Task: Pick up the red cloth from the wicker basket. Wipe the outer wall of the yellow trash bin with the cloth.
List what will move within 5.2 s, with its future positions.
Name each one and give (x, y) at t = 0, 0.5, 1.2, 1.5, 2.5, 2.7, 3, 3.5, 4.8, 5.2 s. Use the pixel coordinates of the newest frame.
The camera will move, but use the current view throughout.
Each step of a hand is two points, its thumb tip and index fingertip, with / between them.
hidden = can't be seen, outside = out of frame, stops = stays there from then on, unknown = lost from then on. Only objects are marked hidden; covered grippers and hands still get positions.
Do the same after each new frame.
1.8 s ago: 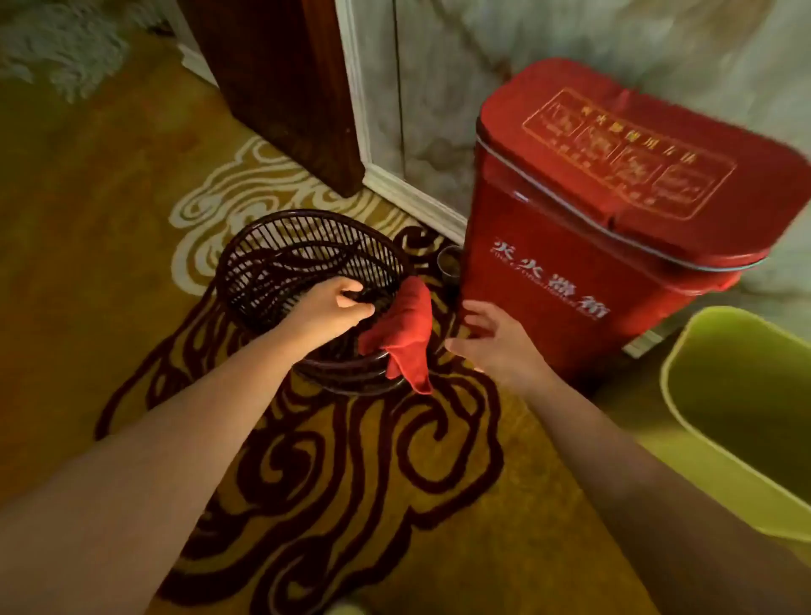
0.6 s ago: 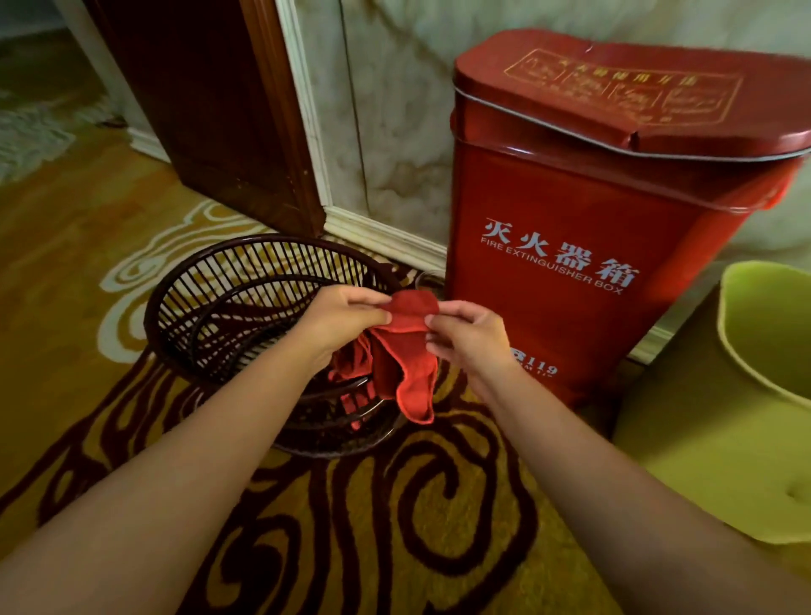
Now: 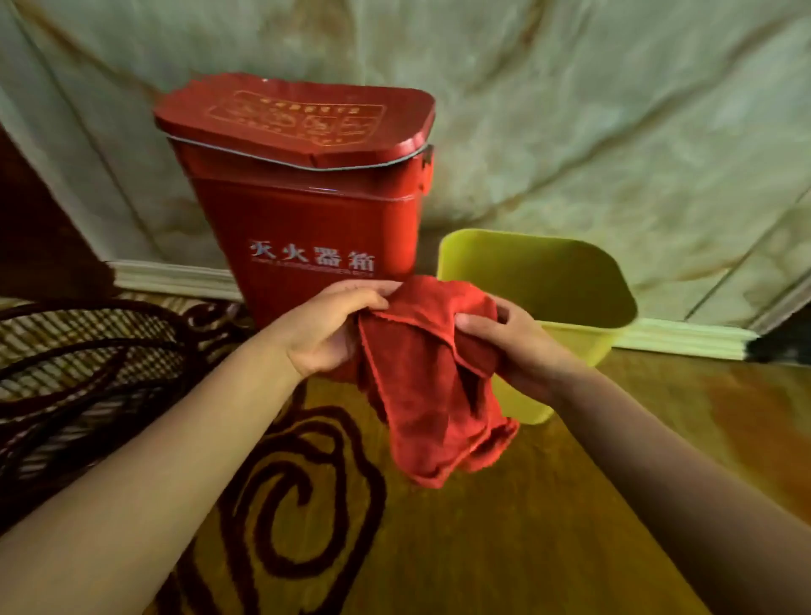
red cloth: (431, 374) (491, 392) (616, 429) (621, 446) (668, 375) (605, 352) (578, 360) (597, 368) (616, 421) (639, 367)
yellow trash bin: (535, 311) (535, 311) (535, 311) (512, 314) (518, 356) (512, 347) (508, 347) (505, 354) (541, 345) (544, 342)
left hand: (388, 317)/(423, 300) (462, 370)/(467, 349) (621, 412)/(615, 361) (470, 332)/(471, 312) (490, 384)/(541, 314) (514, 369)/(535, 282) (505, 361)/(522, 277) (559, 333)/(569, 245) (582, 274)/(581, 265) (588, 278)/(580, 269)
right hand: (450, 323)/(436, 301) (521, 357)/(528, 307) (625, 425)/(592, 407) (656, 442)/(643, 423) (646, 387)/(678, 334) (555, 354)/(579, 318) (514, 352)/(547, 312) (563, 339)/(607, 317) (638, 378)/(636, 365) (613, 316)/(628, 296)

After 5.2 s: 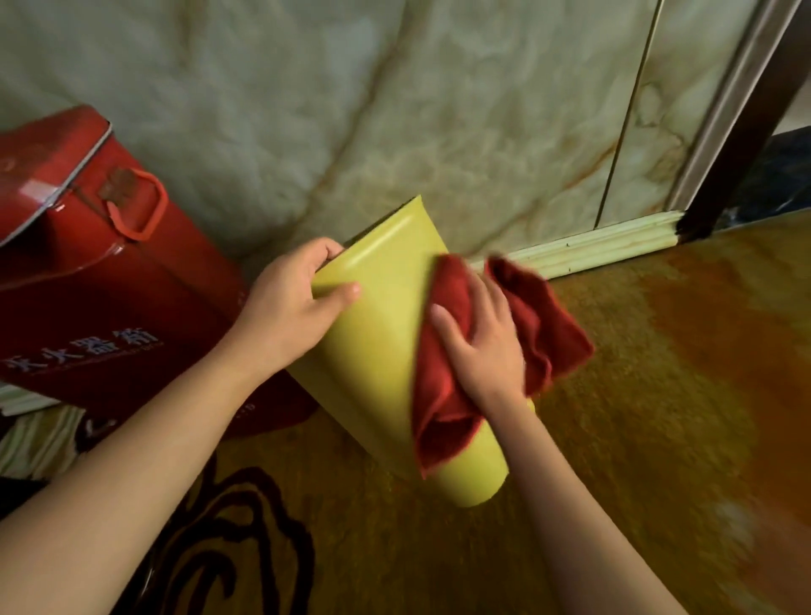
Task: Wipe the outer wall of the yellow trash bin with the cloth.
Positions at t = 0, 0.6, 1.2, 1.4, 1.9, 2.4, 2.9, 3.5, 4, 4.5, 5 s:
red cloth: (488, 353) (508, 357) (459, 370) (472, 384) (468, 344) (472, 333) (474, 351) (502, 388) (501, 354) (453, 305) (449, 283)
yellow trash bin: (395, 349) (407, 302) (371, 326) (375, 325) (383, 323) (373, 322) (371, 328) (369, 351) (392, 306) (376, 285) (381, 292)
left hand: (357, 285)/(354, 273) (363, 346)/(366, 340) (336, 290)/(328, 257) (329, 330)/(330, 276) (336, 333)/(343, 279) (339, 328)/(336, 276) (324, 253)/(322, 257) (325, 244)/(318, 280) (352, 256)/(359, 262) (362, 274)/(333, 207) (368, 274)/(365, 229)
right hand: (435, 304)/(464, 264) (474, 329)/(515, 291) (386, 391)/(413, 339) (429, 371)/(452, 336) (424, 310)/(443, 278) (414, 295)/(429, 267) (410, 343)/(423, 297) (419, 404)/(462, 345) (447, 337)/(480, 297) (407, 284)/(417, 245) (400, 239)/(390, 214)

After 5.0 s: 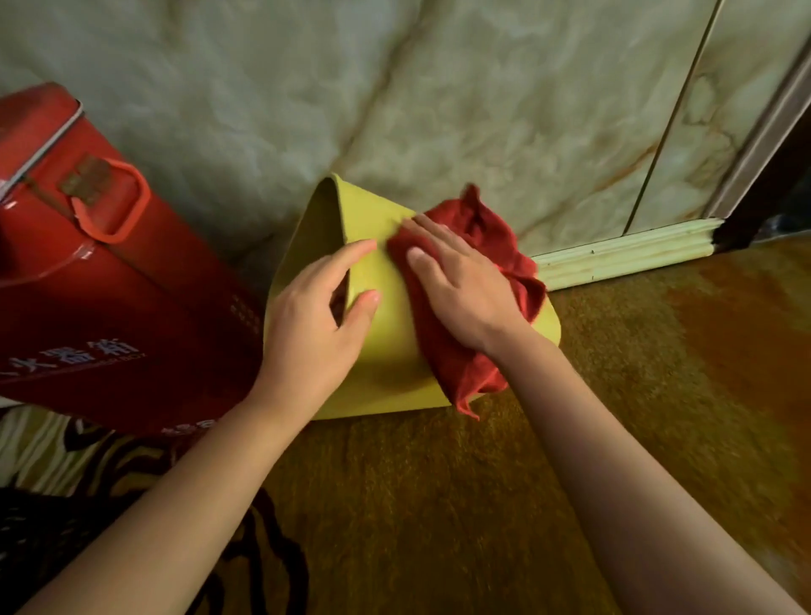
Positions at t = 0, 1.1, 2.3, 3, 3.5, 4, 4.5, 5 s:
red cloth: (469, 298) (549, 362) (474, 376) (495, 358) (450, 380) (444, 395) (445, 407) (430, 461)
yellow trash bin: (390, 311) (421, 306) (388, 350) (428, 316) (406, 300) (379, 299) (387, 307) (387, 307)
left hand: (376, 288)/(373, 234) (344, 357)/(366, 338) (358, 309)/(362, 312) (358, 283)/(379, 258) (321, 318)/(323, 297) (289, 347)/(292, 319) (315, 406)/(281, 346) (419, 491)/(402, 434)
right hand: (414, 246)/(402, 215) (538, 297)/(546, 272) (437, 305)/(478, 269) (461, 343)/(510, 286) (433, 392)/(456, 339) (441, 360)/(452, 347) (459, 375)/(479, 355) (443, 424)/(453, 390)

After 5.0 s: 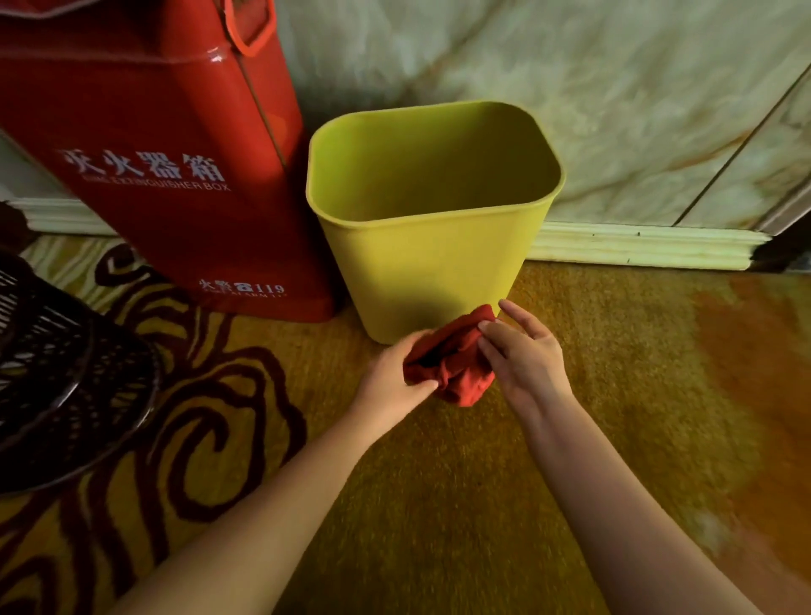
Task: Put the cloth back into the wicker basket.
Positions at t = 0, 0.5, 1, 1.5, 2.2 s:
red cloth: (456, 356) (383, 338) outside outside (25, 331)
left hand: (438, 379)/(433, 332) (352, 331)/(355, 307) outside outside outside
right hand: (480, 324)/(495, 301) (446, 298)/(430, 276) outside outside (41, 268)/(56, 265)

